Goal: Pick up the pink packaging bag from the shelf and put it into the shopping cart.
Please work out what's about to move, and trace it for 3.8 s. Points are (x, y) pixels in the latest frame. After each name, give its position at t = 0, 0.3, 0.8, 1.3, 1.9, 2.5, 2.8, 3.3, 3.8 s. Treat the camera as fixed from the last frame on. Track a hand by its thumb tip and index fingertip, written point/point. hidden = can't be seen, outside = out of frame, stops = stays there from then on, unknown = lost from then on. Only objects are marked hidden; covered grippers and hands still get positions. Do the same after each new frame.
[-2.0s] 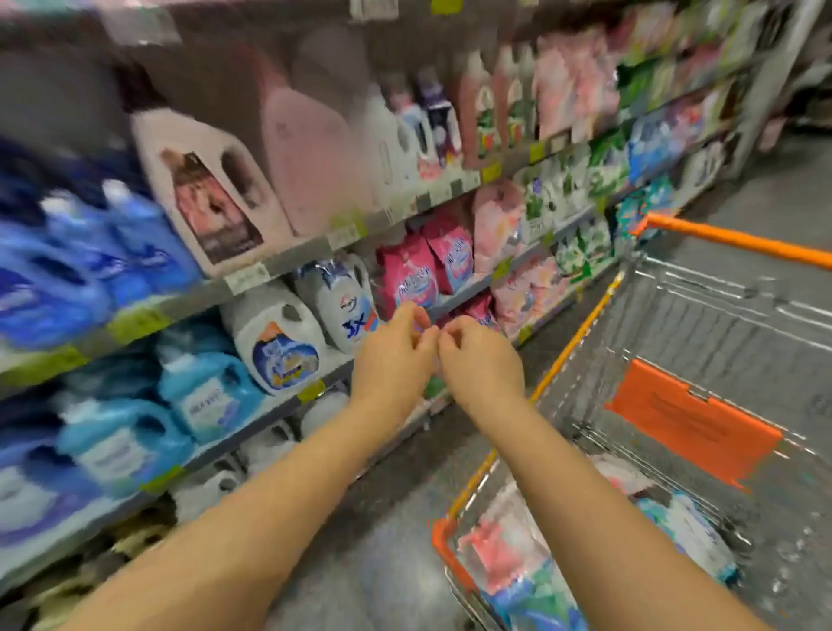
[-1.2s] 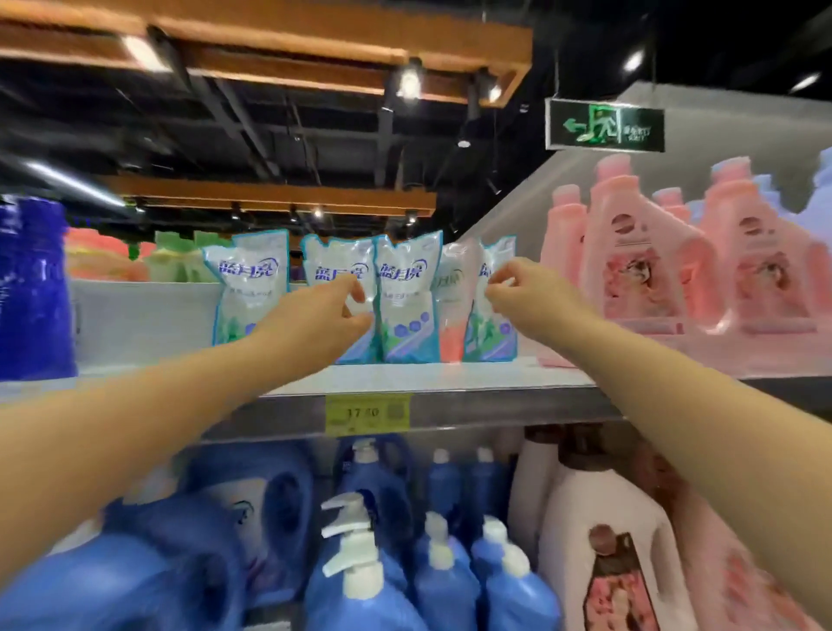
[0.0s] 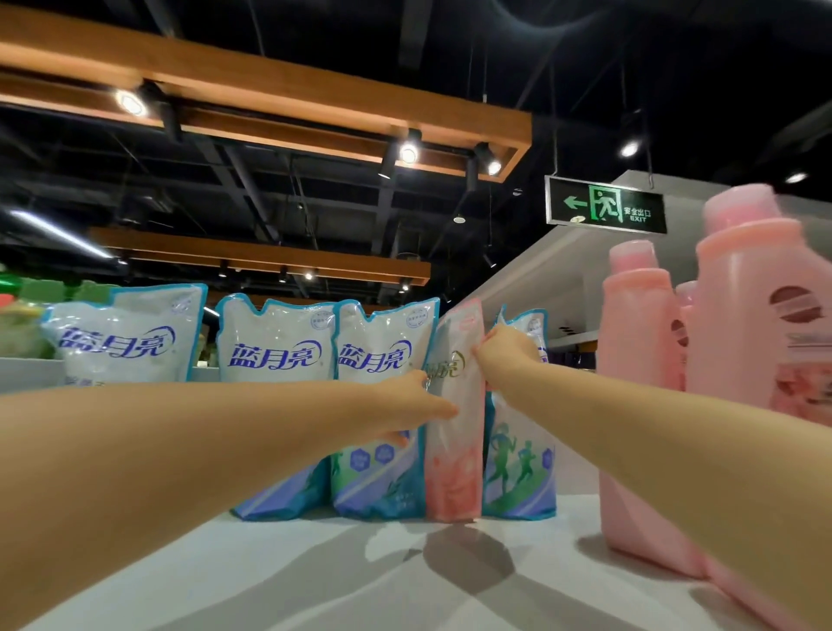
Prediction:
pink and white detergent refill pouch: (455, 411) (497, 381) (484, 196) hidden hidden hidden hidden hidden hidden
left hand: (459, 405)/(426, 375) (506, 400)/(458, 367) (538, 241)/(478, 196) unknown
right hand: (479, 340)/(472, 352) (549, 288)/(548, 283) outside unknown

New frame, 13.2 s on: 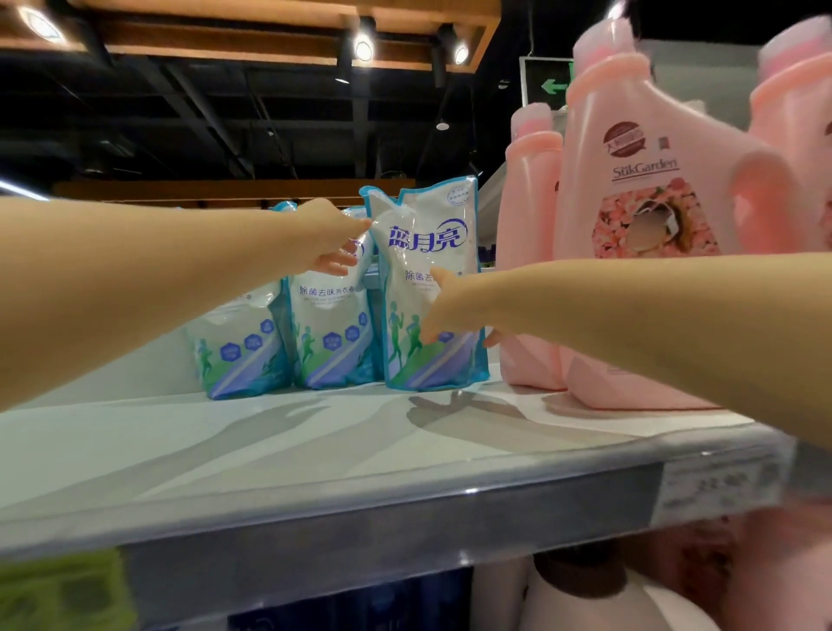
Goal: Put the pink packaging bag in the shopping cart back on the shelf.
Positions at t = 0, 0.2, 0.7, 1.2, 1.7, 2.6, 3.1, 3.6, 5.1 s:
left hand: (372, 217)/(355, 234) (380, 225)/(370, 237) (441, 302)/(462, 301) unknown
right hand: (424, 339)/(433, 279) (428, 326)/(439, 261) (529, 358)/(501, 320) unknown

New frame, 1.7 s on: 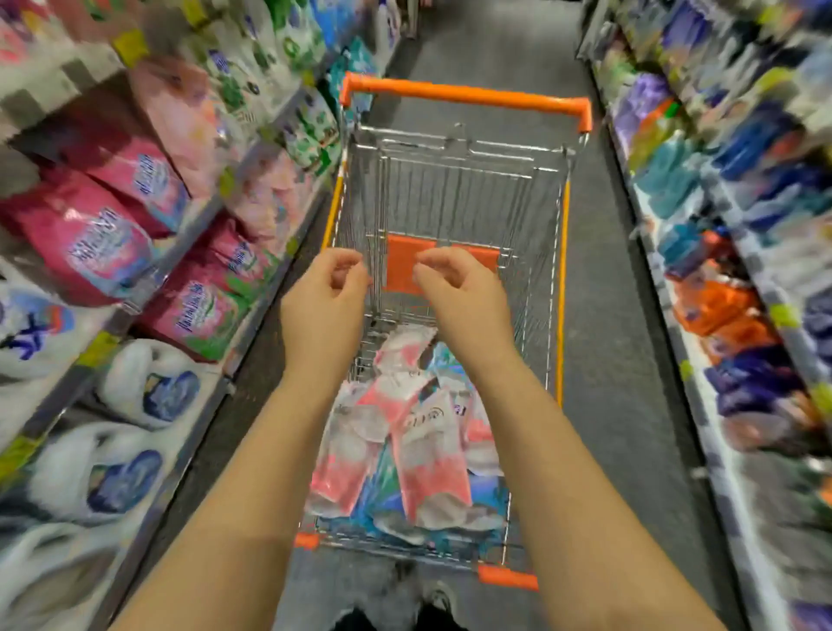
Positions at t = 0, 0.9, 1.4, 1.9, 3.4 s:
pink and white detergent refill pouch: (430, 458) (432, 462) (440, 461) (268, 588) hidden
left hand: (364, 264)/(372, 261) (425, 453)/(424, 458) (438, 446)/(433, 431) (281, 536)/(253, 453) unknown
right hand: (412, 269)/(407, 259) (420, 441)/(456, 432) (435, 437)/(463, 436) (281, 503)/(383, 400) unknown

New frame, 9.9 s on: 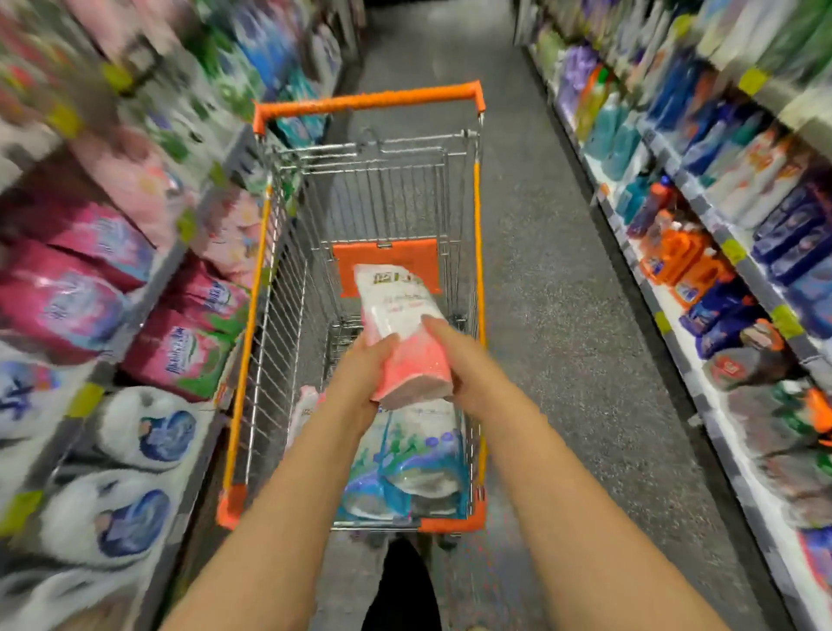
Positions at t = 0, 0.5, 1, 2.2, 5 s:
left hand: (396, 342)/(398, 329) outside unknown

